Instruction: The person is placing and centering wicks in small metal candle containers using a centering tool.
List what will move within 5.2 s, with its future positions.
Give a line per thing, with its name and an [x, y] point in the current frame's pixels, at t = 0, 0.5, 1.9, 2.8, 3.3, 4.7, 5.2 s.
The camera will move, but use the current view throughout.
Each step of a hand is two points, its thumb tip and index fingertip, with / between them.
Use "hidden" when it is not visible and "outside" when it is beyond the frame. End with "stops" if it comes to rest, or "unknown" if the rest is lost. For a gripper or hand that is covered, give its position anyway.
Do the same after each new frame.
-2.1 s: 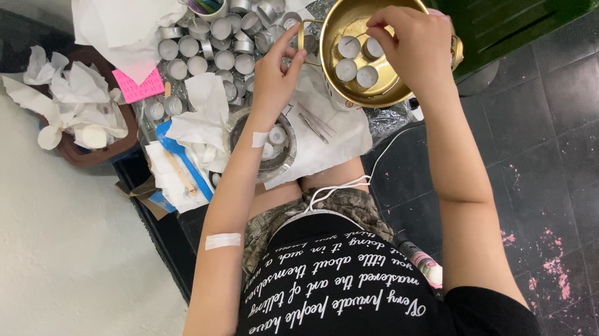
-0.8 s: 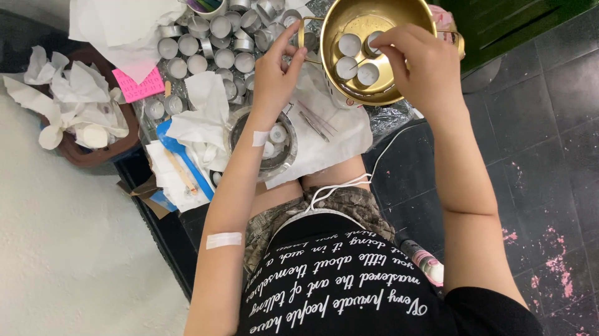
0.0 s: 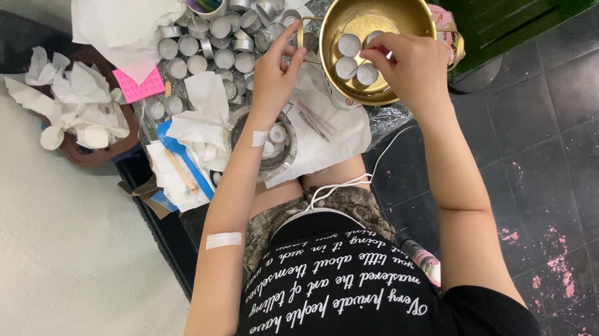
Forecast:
thin metal pick with pink handle: [363, 62] [390, 54] [395, 69] [407, 70] [383, 65] [382, 69] [378, 64]
tealight candle in metal cup: [345, 67] [346, 68] [346, 68] [346, 68] [346, 68] [362, 75] [360, 67]
tealight candle in metal cup: [367, 74] [367, 74] [373, 63] [380, 80] stops
right hand: [364, 54]/[375, 50] [401, 41]/[409, 41] [403, 65]/[396, 64] [415, 68]/[419, 64] [401, 62]/[402, 56] [389, 66]/[396, 62] [385, 61]/[393, 59]

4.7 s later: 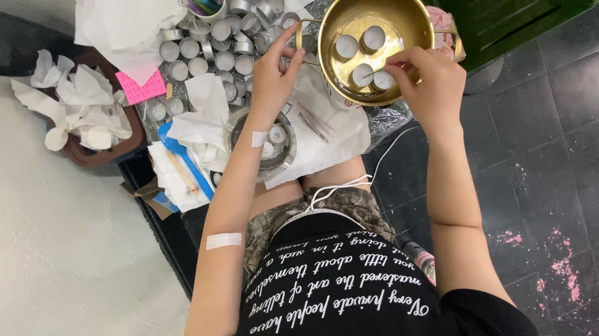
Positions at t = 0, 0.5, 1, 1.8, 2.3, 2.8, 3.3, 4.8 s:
thin metal pick with pink handle: [382, 70] [377, 64] [383, 61] [416, 75] [416, 78] [413, 74] [394, 70] [399, 74]
left hand: [303, 53]/[295, 24] [301, 53]/[294, 23] [302, 53]/[294, 23] [374, 71]/[374, 74] [375, 67]/[373, 71] [366, 63]/[366, 66] [367, 62]/[365, 66] [360, 63]/[360, 66]
right hand: [389, 66]/[396, 63] [384, 62]/[393, 60] [389, 59]/[398, 55] [426, 72]/[431, 64] [426, 73]/[434, 68] [424, 71]/[429, 63] [402, 62]/[406, 61] [414, 71]/[413, 73]

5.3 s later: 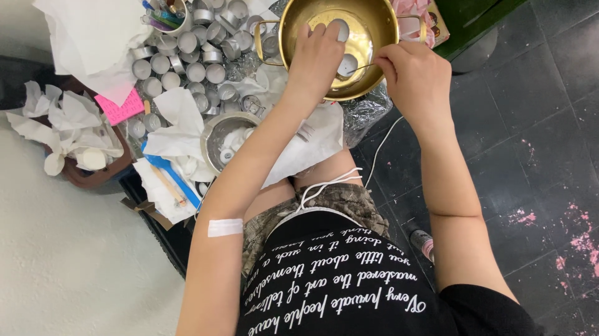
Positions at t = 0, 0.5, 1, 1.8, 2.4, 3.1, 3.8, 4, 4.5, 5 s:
thin metal pick with pink handle: [367, 65] [367, 65] [367, 65] [369, 65] [379, 60] [428, 112] [443, 124] [449, 124] [435, 93] [365, 66]
tealight candle in metal cup: [346, 65] [348, 63] [353, 61] [341, 96] [326, 140] [326, 140] [326, 140] [326, 140] [326, 140] [270, 124]
short white candle wick: hidden hidden hidden hidden hidden [250, 112] [195, 121] [193, 123] hidden hidden
left hand: [331, 53]/[332, 55] [333, 53]/[334, 56] [339, 55]/[339, 57] [346, 55]/[346, 59] [337, 66]/[335, 61] [247, 115]/[245, 110] [203, 122]/[200, 120] [199, 125]/[198, 123] [182, 161]/[156, 142] [191, 192]/[167, 178]
right hand: [380, 59]/[382, 60] [380, 60]/[384, 60] [381, 61]/[384, 60] [382, 61]/[386, 61] [388, 63]/[391, 56] [452, 123]/[449, 121] [467, 133]/[463, 131] [469, 132]/[466, 130] [450, 94]/[452, 89] [366, 58]/[382, 59]

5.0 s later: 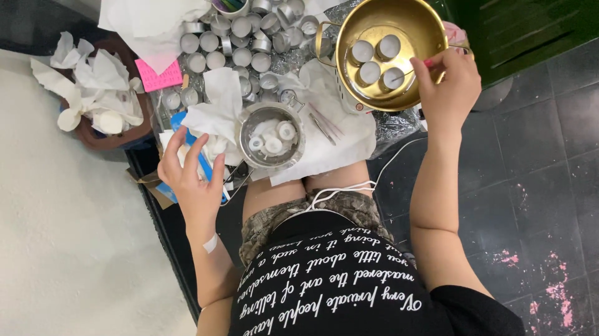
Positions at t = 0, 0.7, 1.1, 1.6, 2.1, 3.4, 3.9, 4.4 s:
thin metal pick with pink handle: [412, 71] [417, 76] [424, 77] [421, 78] [419, 76] [403, 81] [415, 74] [389, 65]
right hand: [414, 64]/[429, 67] [433, 69]/[427, 50] [432, 67]/[441, 66] [424, 67]/[440, 75] [435, 73]/[440, 62] [406, 75]/[426, 77] [431, 68]/[428, 63] [398, 58]/[399, 54]

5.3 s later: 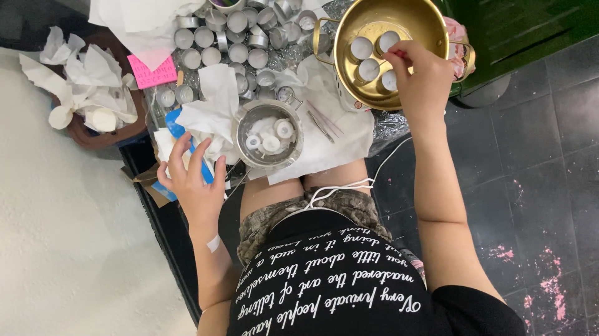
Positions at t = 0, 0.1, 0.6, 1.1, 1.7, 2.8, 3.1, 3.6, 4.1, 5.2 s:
thin metal pick with pink handle: [386, 60] [386, 61] [400, 65] [408, 66] [417, 75] [431, 82] [423, 82] [428, 43] [409, 30] [410, 54]
tealight candle in metal cup: [369, 69] [369, 69] [380, 81] [383, 74] [396, 83] [401, 82] [394, 79] stops
tealight candle in metal cup: [390, 80] [390, 80] [401, 77] [407, 66] [408, 65] [412, 61] stops
tealight candle in metal cup: [388, 41] [388, 41] [388, 41] [388, 41] [388, 41] [388, 41] [388, 41] [388, 41] [392, 41] [392, 55]
right hand: [386, 52]/[395, 47] [388, 52]/[396, 48] [409, 56]/[405, 44] [417, 54]/[420, 52] [436, 67]/[430, 55] [454, 75]/[452, 75] [440, 78]/[439, 77] [439, 47]/[441, 44] [418, 31]/[424, 25] [429, 51]/[421, 46]

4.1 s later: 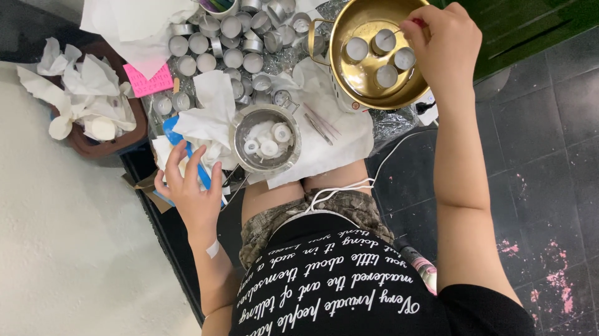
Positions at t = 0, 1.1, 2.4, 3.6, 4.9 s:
thin metal pick with pink handle: [401, 30] [402, 53] [406, 49] [415, 57] [421, 63]
tealight candle in metal cup: [384, 41] [384, 55] [380, 48] [388, 63] [394, 68]
right hand: [410, 30]/[415, 23] [421, 50]/[412, 45] [418, 46]/[419, 21] [435, 48]/[429, 40] [434, 59]/[445, 47]

